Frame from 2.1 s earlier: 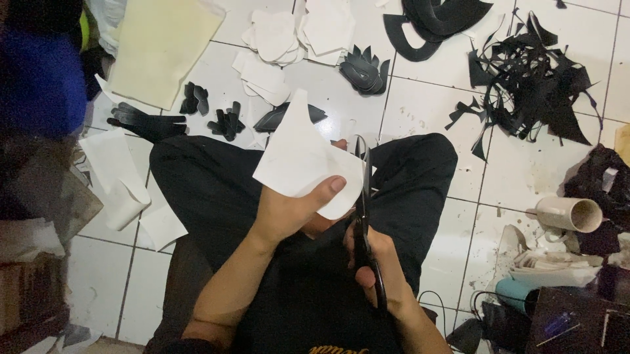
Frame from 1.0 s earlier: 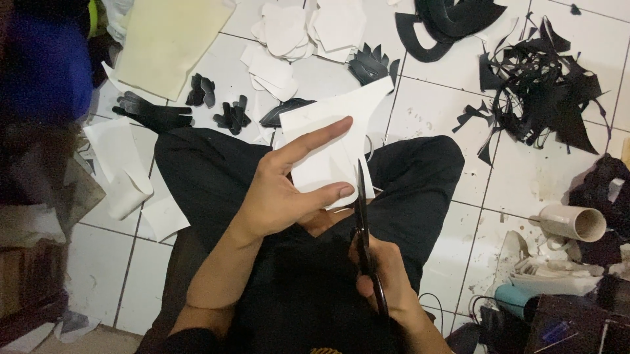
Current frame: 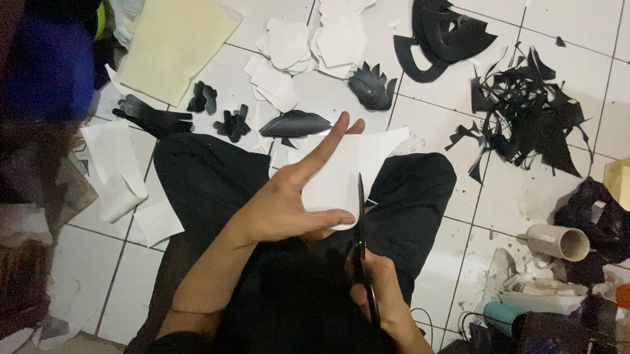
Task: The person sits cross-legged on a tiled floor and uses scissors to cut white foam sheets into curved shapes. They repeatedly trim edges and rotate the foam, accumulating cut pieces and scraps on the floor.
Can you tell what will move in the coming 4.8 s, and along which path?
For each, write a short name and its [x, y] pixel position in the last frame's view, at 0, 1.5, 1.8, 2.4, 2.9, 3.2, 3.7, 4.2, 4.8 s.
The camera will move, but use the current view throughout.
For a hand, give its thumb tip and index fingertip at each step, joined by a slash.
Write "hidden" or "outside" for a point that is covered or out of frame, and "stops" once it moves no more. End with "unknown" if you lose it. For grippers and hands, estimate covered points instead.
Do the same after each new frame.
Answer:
large black scissors: [361, 244] [395, 219] [396, 220] [399, 203] [406, 204] [419, 215] [419, 212] [411, 214] [388, 208]
curved white foam piece: [340, 177] [289, 70] stops
bunch of white foam scraps: hidden [322, 177] [325, 178] [340, 172] [352, 173] [416, 139] [480, 121] stops
white foam sheet: [114, 171] [114, 171] [114, 171] [114, 171] [114, 171] [114, 171] [114, 171] [112, 193] [245, 219]
left hand: [351, 223]/[346, 117] [318, 89]/[305, 79] [313, 181]/[306, 161] [327, 181]/[331, 176] [352, 176]/[359, 170] [434, 139]/[432, 126] [277, 133]/[269, 113] [124, 204]/[119, 219] [267, 212]/[258, 189]
right hand: [364, 294]/[354, 280] [384, 239]/[378, 242] [386, 228]/[376, 243] [394, 207]/[380, 218] [403, 207]/[384, 218] [416, 215]/[393, 222] [417, 216]/[396, 226] [407, 215]/[393, 226] [382, 212]/[371, 219]

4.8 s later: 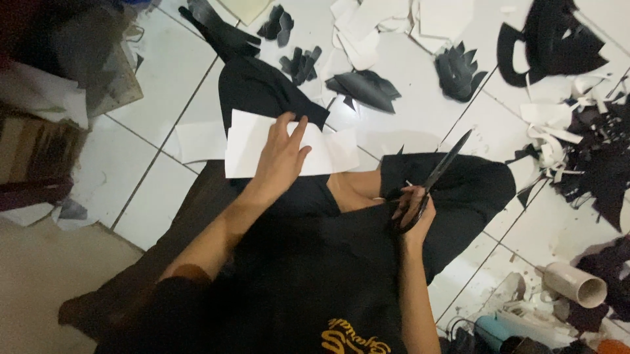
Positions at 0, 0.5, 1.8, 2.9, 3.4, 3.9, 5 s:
large black scissors: [428, 187] [416, 210] [394, 264] [396, 260] [410, 258] [448, 226] [419, 247]
white foam sheet: [281, 146] [307, 159] [419, 189] [415, 199] [411, 212] [413, 50] [421, 121]
left hand: [304, 147]/[303, 120] [324, 150]/[331, 112] [424, 209]/[523, 179] [419, 213]/[505, 191] [413, 229]/[489, 208] [414, 47]/[400, 18] [441, 151]/[454, 97]
right hand: [421, 189]/[403, 192] [394, 227]/[391, 217] [395, 306]/[385, 282] [392, 301]/[381, 279] [412, 304]/[377, 248] [423, 247]/[405, 242] [421, 285]/[386, 243]

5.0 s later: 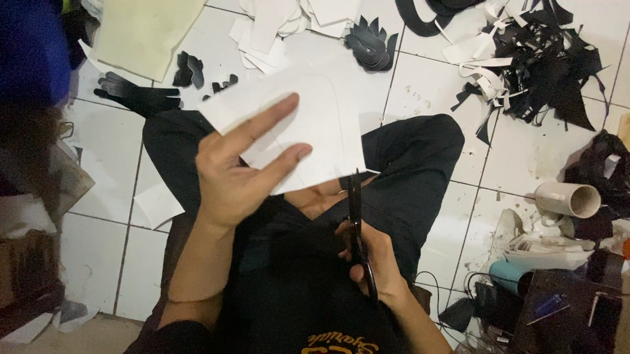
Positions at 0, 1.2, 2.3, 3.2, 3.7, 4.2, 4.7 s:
large black scissors: [358, 234] [358, 223] [362, 219] [365, 215] [366, 212] [370, 201] [372, 203]
white foam sheet: [293, 128] [306, 144] [318, 168] [325, 185] [314, 177] [326, 155] [323, 156]
left hand: [308, 150]/[288, 104] [316, 162]/[304, 124] [326, 184]/[317, 141] [325, 188]/[326, 139] [309, 183]/[285, 107] [346, 179]/[327, 150] [338, 184]/[329, 157]
right hand: [360, 271]/[337, 240] [353, 264]/[355, 254] [358, 262]/[357, 252] [366, 257]/[335, 230] [378, 263]/[355, 249] [369, 247]/[345, 223] [370, 249]/[352, 227]

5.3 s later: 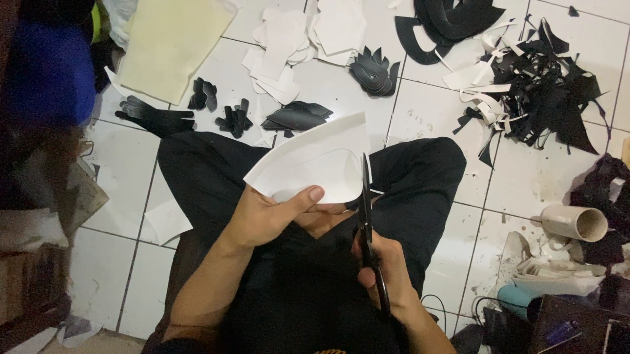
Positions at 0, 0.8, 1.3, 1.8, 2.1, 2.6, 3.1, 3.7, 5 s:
large black scissors: [367, 231] [366, 230] [370, 227] [365, 215] [363, 220] [359, 236] [358, 248] [357, 241] [382, 203]
white foam sheet: [315, 165] [313, 181] [331, 148] [336, 155] [333, 149] [311, 162] hidden hidden [271, 79]
left hand: [317, 191]/[309, 151] [320, 204]/[325, 164] [304, 164]/[275, 112] [353, 186]/[332, 155] [349, 182]/[332, 144] [341, 192]/[327, 127] [343, 208]/[338, 131] [342, 211]/[338, 133] [303, 109]/[287, 102]
right hand: [370, 276]/[364, 263] [371, 280]/[360, 261] [372, 275]/[362, 270] [366, 264]/[344, 238] [369, 272]/[351, 254] [362, 285]/[359, 270] [360, 300]/[350, 274] [353, 286]/[355, 271] [373, 210]/[371, 223]

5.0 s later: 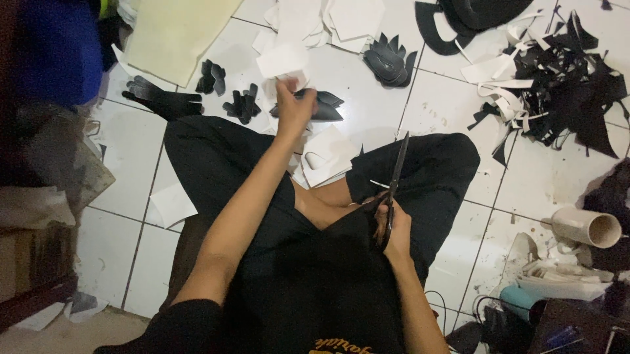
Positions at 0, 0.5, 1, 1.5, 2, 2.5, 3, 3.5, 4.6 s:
large black scissors: [391, 195] [400, 193] [446, 176] [469, 208] [356, 260] [357, 258] [357, 259] [359, 257] [401, 197]
white foam sheet: [283, 59] [295, 22] stops
white foam sheet section: [328, 155] [341, 165] [337, 180] [367, 183] [332, 165] [337, 195] [347, 201] [335, 210] [316, 142]
left hand: [314, 93]/[298, 85] [339, 161]/[336, 158] [313, 199]/[305, 196] [320, 215]/[361, 155] [311, 192]/[364, 136] [318, 215]/[381, 170] [331, 215]/[380, 177] [333, 222]/[384, 182] [309, 139]/[301, 127]
right hand: [382, 201]/[378, 214] [392, 200]/[381, 211] [394, 184]/[408, 179] [402, 196]/[428, 198] [356, 293]/[337, 245] [357, 287]/[360, 279] [353, 287]/[353, 277] [355, 292]/[342, 265] [383, 212]/[366, 217]

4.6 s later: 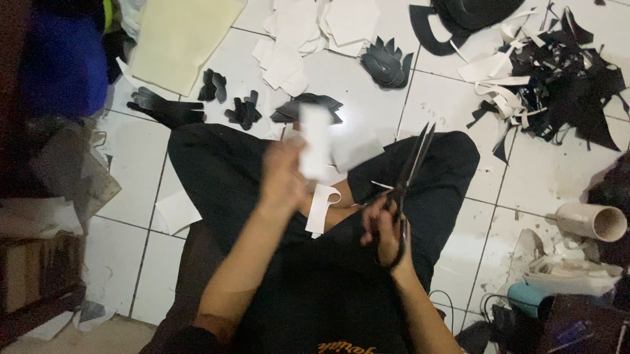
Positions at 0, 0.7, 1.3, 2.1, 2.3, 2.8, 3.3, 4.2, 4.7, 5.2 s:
large black scissors: [401, 195] [426, 162] [371, 230] [376, 240] [376, 242] [374, 236] [383, 239] [389, 234] [392, 232] [389, 224]
white foam sheet section: [315, 143] [343, 187] [305, 121] [322, 154] [323, 160] [318, 161] [333, 184] [344, 201] [346, 205] [341, 168]
left hand: [308, 140]/[300, 129] [338, 211]/[309, 141] [324, 154]/[303, 108] [338, 189]/[323, 149] [338, 191]/[323, 152] [334, 189]/[321, 151] [345, 211]/[339, 170] [351, 229]/[346, 182] [345, 235]/[349, 184] [268, 212]/[318, 168]
right hand: [383, 210]/[367, 216] [356, 192]/[384, 180] [368, 275]/[348, 240] [380, 291]/[361, 259] [375, 287]/[363, 262] [365, 277]/[368, 266] [371, 283]/[363, 261] [372, 272]/[357, 247] [385, 285]/[355, 223] [363, 244]/[367, 251]

